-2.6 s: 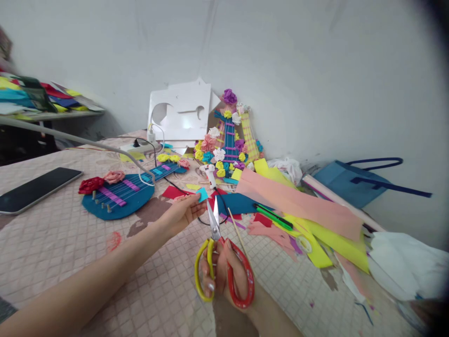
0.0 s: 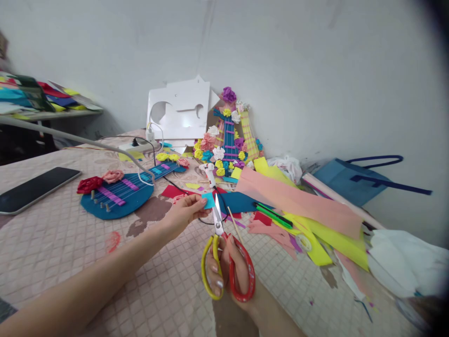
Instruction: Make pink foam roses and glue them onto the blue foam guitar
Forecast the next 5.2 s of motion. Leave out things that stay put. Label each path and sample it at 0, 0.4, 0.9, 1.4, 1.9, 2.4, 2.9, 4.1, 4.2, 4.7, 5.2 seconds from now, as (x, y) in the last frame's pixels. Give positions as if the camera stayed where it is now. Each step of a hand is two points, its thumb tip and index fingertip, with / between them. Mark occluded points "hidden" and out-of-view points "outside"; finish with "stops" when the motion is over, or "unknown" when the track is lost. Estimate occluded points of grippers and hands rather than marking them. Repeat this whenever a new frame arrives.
scissors with red and yellow handles: (223, 246) (224, 246) (225, 245) (255, 220) (259, 223) stops
small light blue foam piece: (208, 200) (210, 204) (209, 203) (217, 222) (220, 245) (223, 234) (222, 235) (226, 232) (225, 232) (223, 237) (226, 233)
left hand: (209, 201)/(204, 206) (212, 203)/(205, 208) (211, 202)/(204, 208) (220, 221)/(211, 226) (225, 244)/(217, 245) (224, 240)/(215, 240) (223, 235)/(215, 237) (223, 236)/(226, 217) (220, 237)/(226, 228) (216, 242)/(223, 238) (221, 228)/(224, 224)
right hand: (233, 236)/(212, 255) (234, 234)/(214, 252) (229, 235)/(219, 261) (254, 222)/(259, 217) (225, 237)/(228, 242) (229, 230)/(228, 237) (225, 233)/(232, 241) (231, 238)/(226, 238) (231, 239)/(224, 237) (229, 231)/(231, 237) (228, 231)/(232, 236)

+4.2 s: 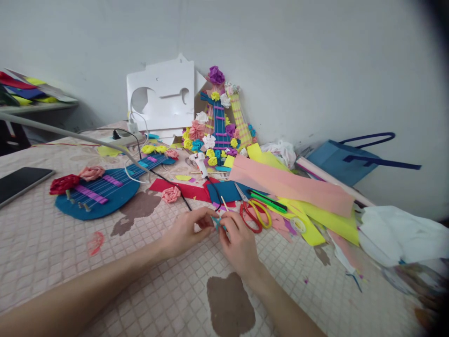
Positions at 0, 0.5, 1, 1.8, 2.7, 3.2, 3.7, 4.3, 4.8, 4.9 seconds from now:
left hand: (212, 228)/(218, 218) (208, 233)/(216, 229) (212, 219)/(215, 215) (219, 232)/(214, 229) (214, 219)/(208, 221) (212, 230)/(219, 224) (218, 227)/(214, 227) (217, 232)/(212, 219) stops
right hand: (224, 229)/(217, 227) (221, 221)/(224, 227) (221, 221)/(224, 226) (216, 228)/(220, 229) (222, 219)/(221, 224) (221, 227)/(223, 228) (218, 224)/(221, 229) (216, 225)/(219, 231) stops

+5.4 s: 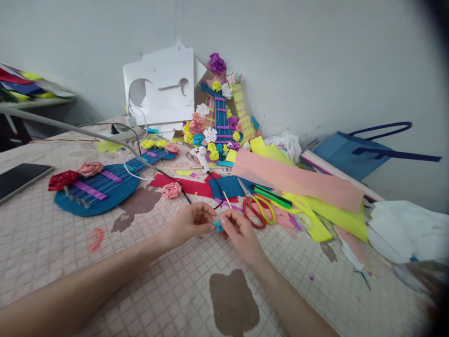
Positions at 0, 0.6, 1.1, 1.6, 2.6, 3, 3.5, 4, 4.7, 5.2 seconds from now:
left hand: (218, 228)/(214, 217) (215, 235)/(222, 222) (218, 232)/(221, 218) (218, 227)/(218, 215) (219, 224)/(211, 225) stops
right hand: (221, 219)/(221, 225) (227, 222)/(222, 223) (231, 211)/(231, 221) (216, 225)/(219, 228) (220, 220)/(220, 226) (216, 225)/(217, 226) (219, 220)/(221, 227) (216, 225)/(221, 230) (218, 222)/(220, 227) (219, 221)/(220, 228)

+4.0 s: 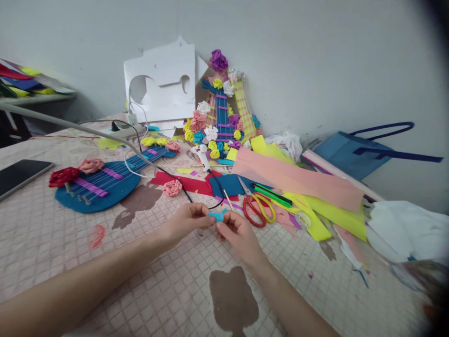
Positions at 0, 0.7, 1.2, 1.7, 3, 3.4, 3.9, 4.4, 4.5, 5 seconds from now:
small light blue foam piece: (217, 216) (215, 219) (217, 224) (217, 224) (217, 223) (217, 224) (218, 226) (218, 221) stops
left hand: (218, 221)/(210, 221) (218, 222)/(210, 224) (218, 221)/(212, 223) (219, 221)/(211, 225) (221, 228)/(213, 233) (221, 234)/(213, 238) (218, 218)/(210, 225) (217, 218)/(212, 223) stops

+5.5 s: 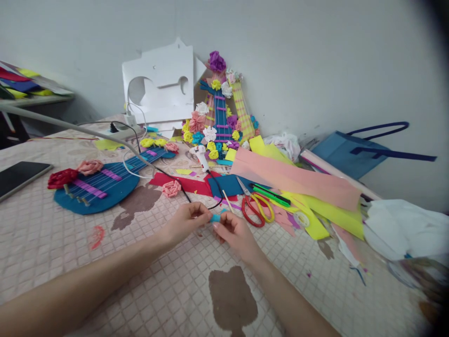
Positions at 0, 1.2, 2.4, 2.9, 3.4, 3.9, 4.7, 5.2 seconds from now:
scissors with red and yellow handles: (254, 205) (250, 202) (233, 218) (234, 219) (234, 219) (218, 230) (215, 234) (215, 234)
small light blue foam piece: (215, 218) (212, 207) (210, 206) (213, 208) (214, 214) (196, 189) stops
left hand: (214, 215)/(209, 221) (210, 205)/(204, 210) (212, 208)/(207, 213) (211, 209)/(207, 212) (215, 216)/(210, 218) (199, 189)/(196, 193) stops
right hand: (215, 221)/(221, 228) (251, 205)/(258, 205) (220, 220)/(221, 219) (217, 222)/(222, 221) (217, 221)/(222, 221) (209, 231)/(207, 233) (202, 241)/(208, 239) (202, 239)/(210, 240)

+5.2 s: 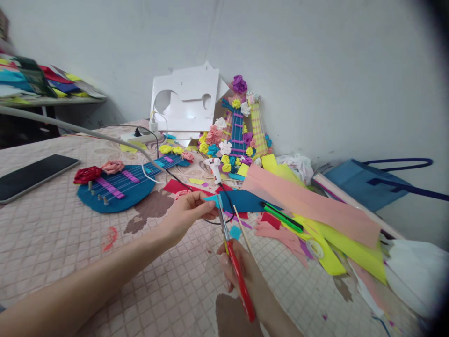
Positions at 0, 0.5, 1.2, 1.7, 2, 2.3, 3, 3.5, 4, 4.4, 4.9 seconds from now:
scissors with red and yellow handles: (231, 254) (231, 254) (229, 254) (230, 255) (231, 254) (232, 254) (232, 253) (263, 222) (268, 222) stops
small light blue foam piece: (213, 200) (214, 201) (213, 201) (212, 201) (213, 204) (214, 204) (214, 203) (222, 224) (227, 240) (235, 237) (232, 240)
left hand: (218, 204)/(212, 207) (218, 204)/(212, 208) (218, 203)/(214, 207) (218, 203)/(214, 208) (219, 206)/(214, 210) (220, 206)/(214, 210) (219, 205)/(214, 210) (229, 227)/(221, 229) (235, 244)/(224, 246) (236, 240)/(226, 244) (233, 241)/(223, 246)
right hand: (214, 256)/(220, 258) (215, 255)/(222, 264) (216, 253)/(221, 264) (215, 253)/(220, 262) (219, 252)/(220, 262) (218, 252)/(221, 262) (219, 249)/(225, 263) (262, 224)/(267, 217) (237, 237)/(231, 234) (234, 238)/(235, 244) (232, 243)/(232, 247)

